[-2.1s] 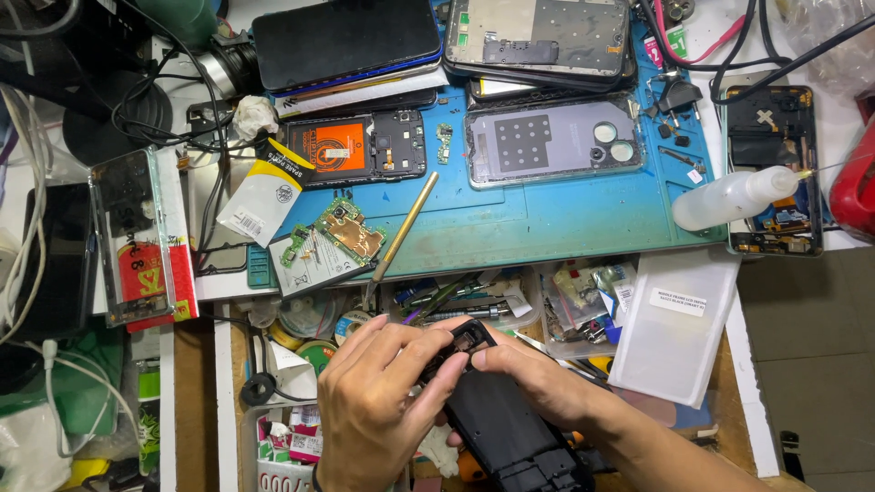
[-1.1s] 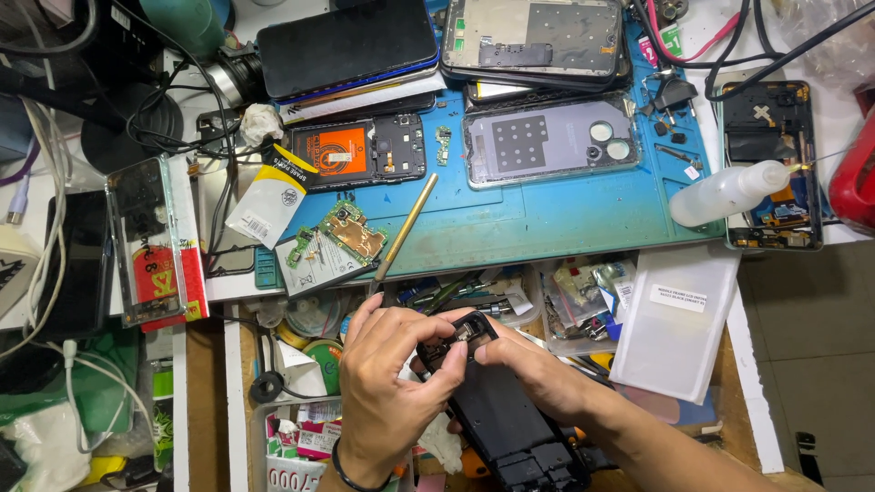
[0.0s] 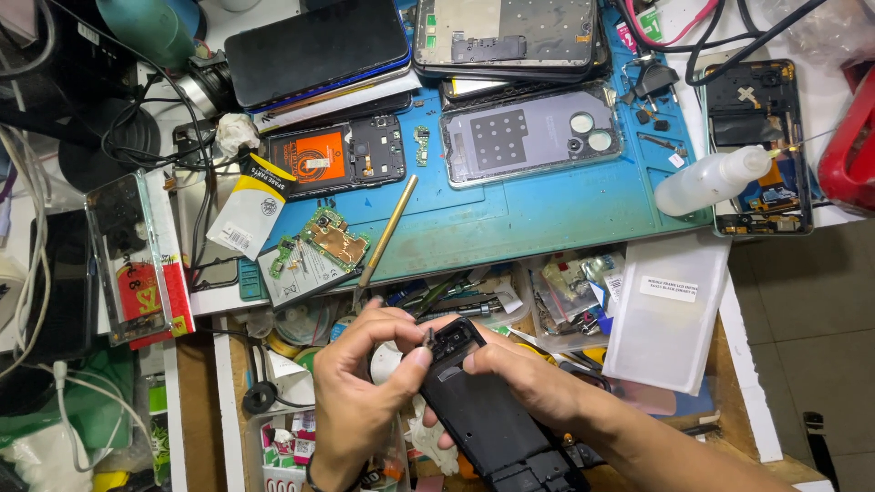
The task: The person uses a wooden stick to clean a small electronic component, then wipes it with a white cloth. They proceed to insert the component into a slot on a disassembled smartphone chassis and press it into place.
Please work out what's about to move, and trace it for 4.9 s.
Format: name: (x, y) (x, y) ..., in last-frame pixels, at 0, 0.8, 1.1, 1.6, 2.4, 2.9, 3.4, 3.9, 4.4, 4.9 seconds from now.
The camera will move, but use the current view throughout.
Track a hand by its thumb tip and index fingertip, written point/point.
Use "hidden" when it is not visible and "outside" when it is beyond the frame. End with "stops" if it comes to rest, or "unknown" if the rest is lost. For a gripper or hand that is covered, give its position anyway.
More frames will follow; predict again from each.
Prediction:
small electronic component: (429, 340) (446, 338) (448, 338) (446, 341) (446, 343) (445, 343) (447, 341) (454, 336) (452, 352) hidden
left hand: (424, 349)/(420, 343) (445, 347)/(433, 343) (449, 350)/(434, 345) (448, 349)/(435, 344) (449, 351)/(435, 347) (450, 349)/(435, 346) (451, 347)/(434, 352) (420, 345)/(426, 326) (443, 363)/(448, 329) (453, 351)/(446, 334)

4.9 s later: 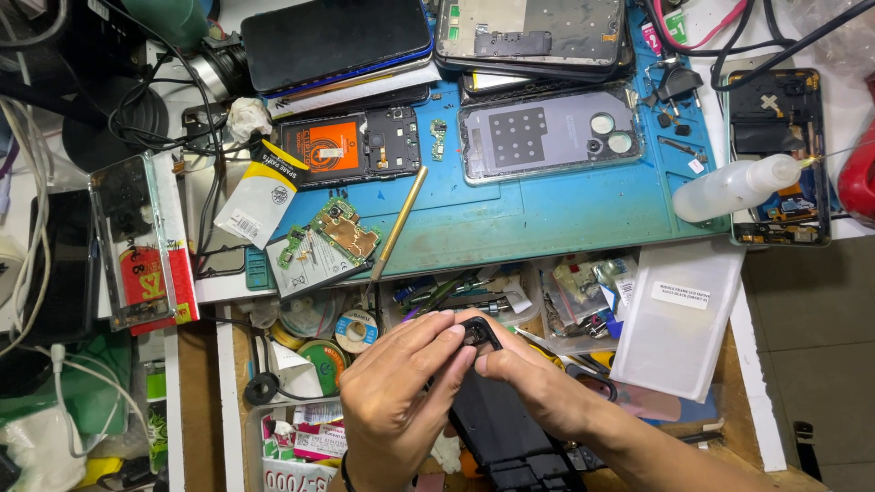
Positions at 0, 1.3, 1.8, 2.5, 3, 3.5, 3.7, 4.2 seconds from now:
left hand: (469, 350)/(463, 332) (461, 340)/(453, 329) stops

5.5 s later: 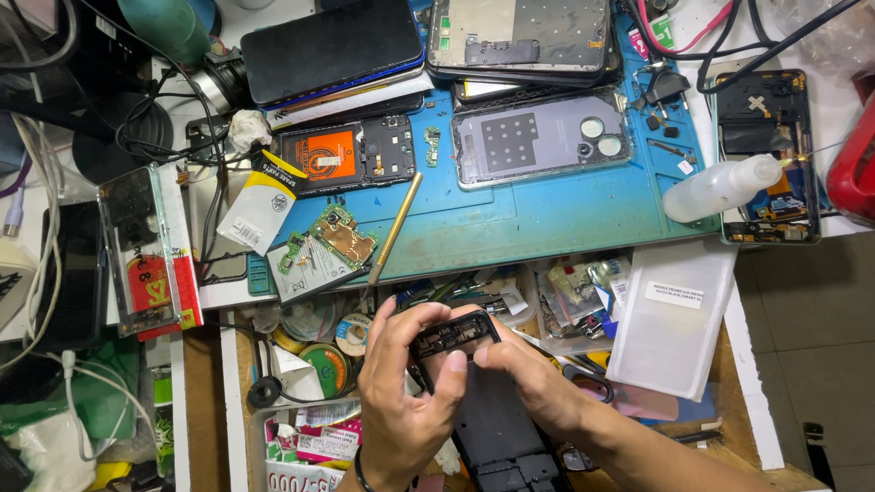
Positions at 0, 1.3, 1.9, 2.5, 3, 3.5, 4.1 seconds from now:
black smartphone chassis: (489, 411) (468, 409) (461, 423) (463, 422) (469, 423) (469, 424) (482, 414)
left hand: (452, 353)/(436, 311) (437, 339)/(452, 306) (456, 345)/(450, 332) (454, 344)/(470, 330) (460, 349)/(472, 337) (460, 348)/(472, 327) (397, 377)/(456, 313)
right hand: (479, 350)/(440, 326) (476, 342)/(441, 319) (462, 365)/(431, 330) (458, 366)/(434, 344) (463, 371)/(444, 361) (462, 364)/(434, 349) (482, 354)/(450, 351)

